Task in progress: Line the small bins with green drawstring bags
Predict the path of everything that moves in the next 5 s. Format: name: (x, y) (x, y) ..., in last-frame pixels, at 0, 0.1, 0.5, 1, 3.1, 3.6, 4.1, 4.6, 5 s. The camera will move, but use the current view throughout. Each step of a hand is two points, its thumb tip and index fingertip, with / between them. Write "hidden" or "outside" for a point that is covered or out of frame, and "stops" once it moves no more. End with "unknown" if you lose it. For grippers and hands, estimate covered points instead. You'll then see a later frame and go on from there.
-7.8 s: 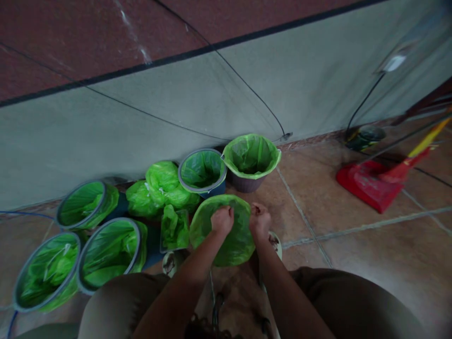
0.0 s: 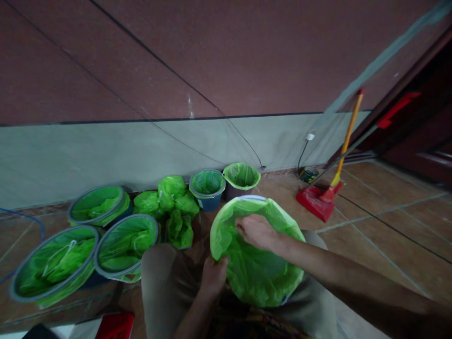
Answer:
pale lavender bin: hidden (256, 252) (256, 253) (251, 257) hidden (224, 224) stops
light green drawstring bag: (257, 250) (256, 250) (256, 252) (251, 256) hidden (224, 223) stops
right hand: (239, 226)/(241, 231) (246, 213)/(244, 212) (252, 196)/(251, 200) (253, 199)/(254, 203) unknown

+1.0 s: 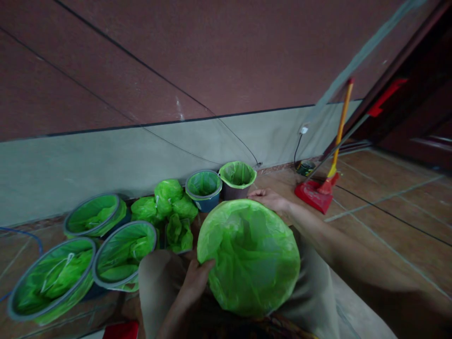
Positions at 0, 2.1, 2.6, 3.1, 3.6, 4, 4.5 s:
pale lavender bin: (249, 258) hidden (223, 225) stops
light green drawstring bag: (249, 256) hidden (223, 223) stops

